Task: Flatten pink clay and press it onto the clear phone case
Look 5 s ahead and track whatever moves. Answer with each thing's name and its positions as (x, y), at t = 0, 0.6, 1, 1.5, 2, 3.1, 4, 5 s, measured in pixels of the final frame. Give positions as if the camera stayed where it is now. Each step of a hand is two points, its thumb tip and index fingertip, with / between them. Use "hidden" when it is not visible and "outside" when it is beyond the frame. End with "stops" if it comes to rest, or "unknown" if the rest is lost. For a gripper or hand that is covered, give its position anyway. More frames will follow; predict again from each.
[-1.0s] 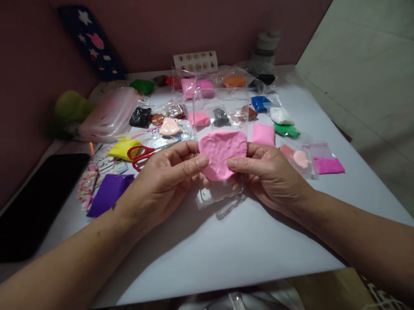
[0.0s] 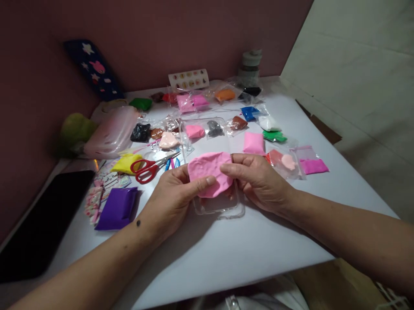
left hand: (220, 178)/(220, 170) (218, 179)/(216, 174) (215, 179)/(216, 171) (216, 180)/(216, 175) (212, 174)/(213, 170) (210, 172)/(211, 172) (211, 176)/(211, 169) (210, 176)/(209, 173)
right hand: (219, 167)/(225, 177) (214, 178)/(215, 175) (217, 177)/(222, 179) (213, 182)/(215, 180) (218, 171)/(219, 175) (214, 174)/(220, 172) (214, 166)/(220, 171) (213, 180)/(215, 167)

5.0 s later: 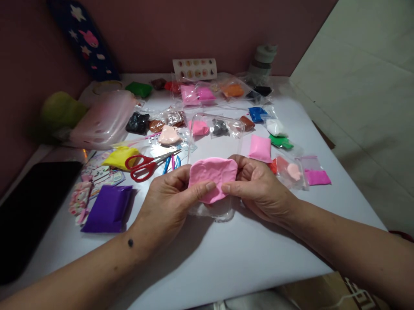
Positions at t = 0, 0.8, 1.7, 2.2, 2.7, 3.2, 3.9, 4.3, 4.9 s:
flattened pink clay: (213, 179) (206, 179) (206, 177) (208, 179) (207, 186) (205, 186) (204, 183) (200, 179) (202, 179)
clear phone case: (213, 169) (206, 168) (205, 164) (207, 167) (207, 174) (205, 175) (202, 172) (199, 169) (200, 169)
left hand: (218, 183)/(215, 178) (222, 184)/(217, 183) (218, 182)/(220, 186) (218, 179)/(223, 181) (223, 186)/(218, 184) (222, 185)/(218, 183) (222, 187)/(216, 184) (216, 182)/(210, 193) (219, 184)/(215, 186)
right hand: (221, 188)/(222, 172) (217, 185)/(219, 188) (214, 187)/(218, 189) (214, 195)/(214, 187) (216, 193)/(213, 190) (218, 189)/(219, 193) (221, 181)/(229, 195) (220, 190)/(223, 195) (219, 195)/(221, 195)

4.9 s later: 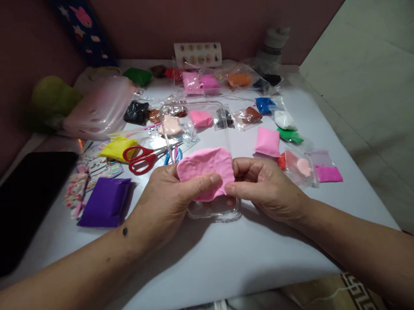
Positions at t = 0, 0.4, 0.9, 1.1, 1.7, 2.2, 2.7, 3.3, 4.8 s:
flattened pink clay: (206, 173) (207, 174) (208, 173) (212, 166) (212, 169) (220, 175) (219, 174) (220, 173) (225, 168)
clear phone case: (203, 162) (204, 162) (204, 161) (211, 154) (212, 157) (220, 161) (218, 160) (219, 159) (226, 157)
left hand: (224, 179)/(220, 181) (224, 179)/(218, 185) (223, 176)/(221, 180) (227, 180)/(224, 185) (233, 189)/(229, 188) (229, 183)/(237, 179) (227, 181)/(233, 177) (230, 181)/(237, 173) (225, 188)/(226, 194)
right hand: (224, 191)/(226, 190) (222, 187)/(233, 194) (223, 191)/(230, 190) (225, 185)/(226, 182) (220, 187)/(220, 186) (221, 182)/(223, 188) (221, 191)/(224, 189) (222, 189)/(227, 189) (226, 172)/(229, 183)

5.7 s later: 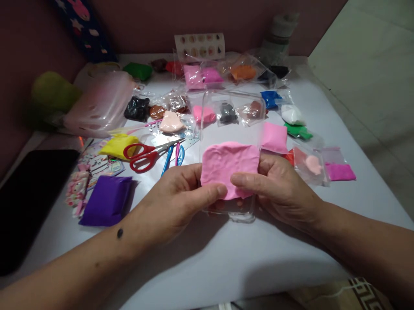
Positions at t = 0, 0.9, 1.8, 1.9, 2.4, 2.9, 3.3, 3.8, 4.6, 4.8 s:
flattened pink clay: (230, 170) (235, 169) (234, 170) (234, 172) (239, 176) (239, 174) (239, 176) (239, 177) (242, 171) (242, 171)
clear phone case: (230, 157) (237, 159) (236, 160) (235, 161) (241, 165) (242, 165) (241, 165) (241, 166) (244, 164) (245, 163)
left hand: (234, 188)/(236, 192) (224, 179)/(219, 187) (224, 174)/(214, 178) (224, 176)/(214, 181) (234, 190)/(222, 194) (229, 201)/(221, 205) (227, 199)/(222, 211) (233, 197)/(229, 203) (224, 183)/(223, 194) (225, 188)/(224, 194)
right hand: (230, 178)/(236, 188) (231, 172)/(225, 175) (230, 173)/(223, 171) (230, 177)/(223, 175) (232, 176)/(234, 182) (232, 174)/(230, 181) (233, 175)/(230, 182) (232, 178)/(230, 185) (236, 173)/(228, 166) (236, 171)/(232, 169)

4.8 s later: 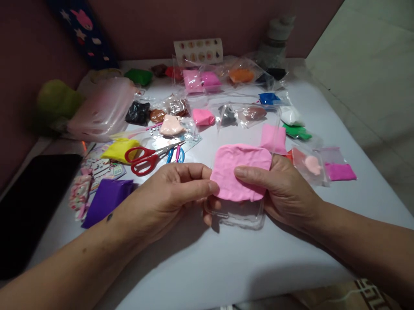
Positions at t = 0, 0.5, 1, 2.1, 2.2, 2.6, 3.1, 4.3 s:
flattened pink clay: (241, 172) (243, 175) (244, 173) (243, 175) (242, 175) (241, 179) (240, 178) (238, 181)
left hand: (225, 189)/(223, 196) (227, 200)/(223, 203) (228, 198)/(225, 202) (229, 196)/(221, 203) (229, 199)/(220, 202) (224, 183)/(214, 193) (233, 192)/(214, 192) (238, 195)/(227, 194)
right hand: (235, 172)/(230, 171) (232, 177)/(231, 179) (234, 174)/(232, 176) (232, 176)/(235, 185) (231, 177)/(233, 183) (229, 180)/(228, 185) (229, 179)/(231, 185) (227, 184)/(227, 187)

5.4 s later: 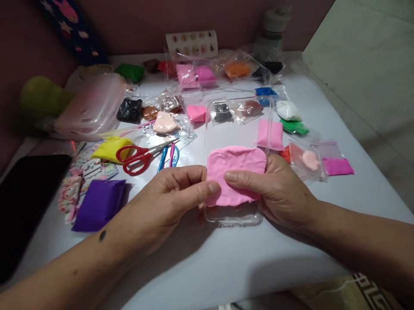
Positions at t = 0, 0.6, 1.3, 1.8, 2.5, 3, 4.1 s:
flattened pink clay: (236, 176) (235, 176) (237, 175) (235, 166) (236, 166) (235, 168) (224, 170)
clear phone case: (237, 162) (236, 162) (237, 162) (236, 153) (238, 151) (237, 151) (220, 148)
left hand: (228, 188)/(223, 200) (226, 197)/(217, 203) (228, 194)/(216, 198) (225, 192)/(211, 195) (229, 192)/(228, 189) (231, 200)/(228, 192) (228, 180)/(222, 192)
right hand: (225, 175)/(231, 183) (224, 177)/(231, 184) (226, 174)/(232, 181) (220, 192)/(224, 191) (217, 190)/(225, 192) (218, 193)/(230, 195) (214, 205)/(217, 199)

